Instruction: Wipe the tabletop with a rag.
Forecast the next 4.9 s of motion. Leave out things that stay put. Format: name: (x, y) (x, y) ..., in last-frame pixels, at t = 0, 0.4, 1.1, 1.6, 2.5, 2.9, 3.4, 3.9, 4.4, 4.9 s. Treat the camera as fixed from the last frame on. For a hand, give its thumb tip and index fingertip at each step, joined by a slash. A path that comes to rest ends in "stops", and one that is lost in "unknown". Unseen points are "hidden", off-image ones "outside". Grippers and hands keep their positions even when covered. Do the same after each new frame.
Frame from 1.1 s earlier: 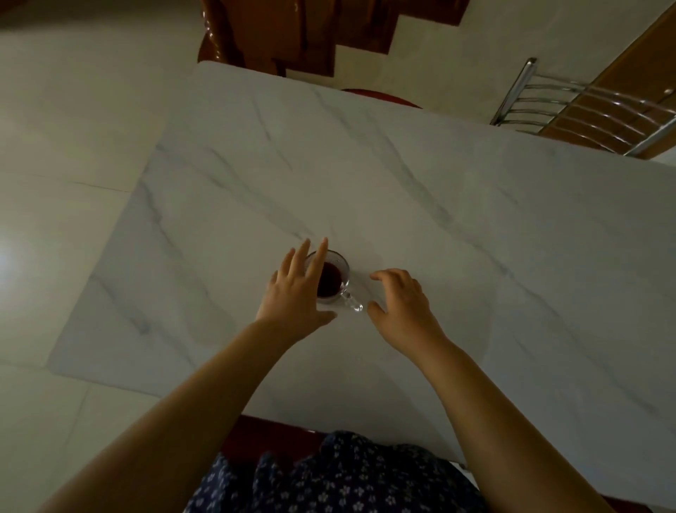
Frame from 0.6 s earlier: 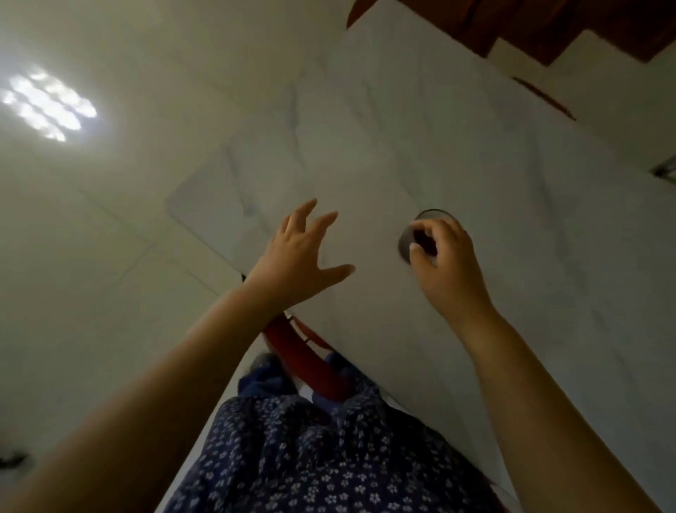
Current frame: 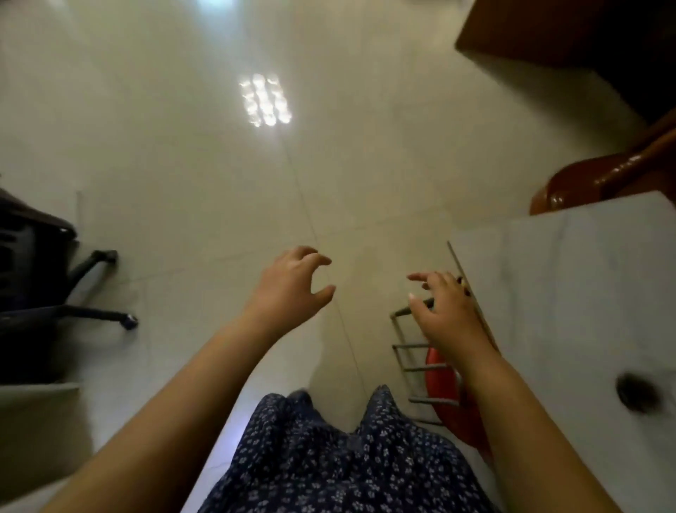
left hand: (335, 286)/(328, 257) (91, 258)/(75, 237) outside outside outside outside outside outside outside outside
right hand: (409, 292)/(406, 275) (180, 206)/(175, 191) outside outside outside outside outside outside outside outside

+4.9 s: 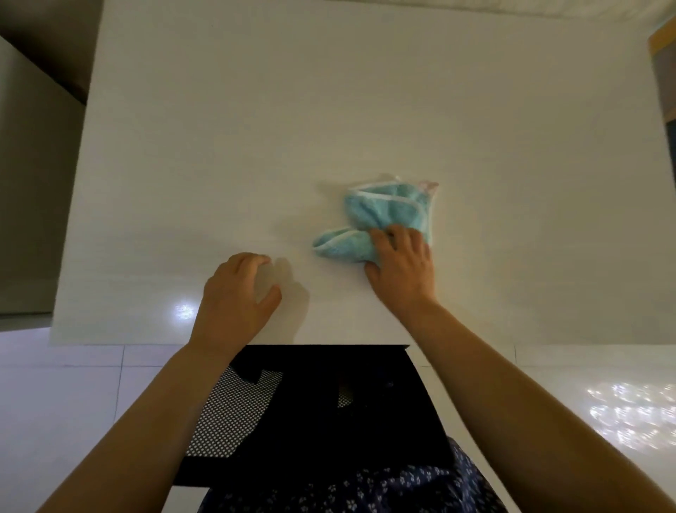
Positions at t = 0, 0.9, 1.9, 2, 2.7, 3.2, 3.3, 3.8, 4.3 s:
light blue rag: (384, 222) (147, 269) (429, 282) (417, 291) (364, 295) (378, 291) (378, 285) (364, 284) (559, 279)
left hand: (277, 288)/(267, 263) (89, 356)/(68, 342) (363, 309)/(355, 290) (365, 309)/(355, 288) (312, 342)/(306, 315) (363, 259)/(342, 236) (365, 261)/(329, 234) (365, 298)/(341, 270) (581, 294)/(543, 262)
right hand: (370, 267)/(375, 238) (110, 310)/(103, 280) (430, 332)/(420, 296) (419, 336)/(409, 301) (365, 329)/(363, 300) (419, 276)/(424, 272) (415, 275)/(426, 266) (387, 308)/(397, 281) (594, 310)/(609, 284)

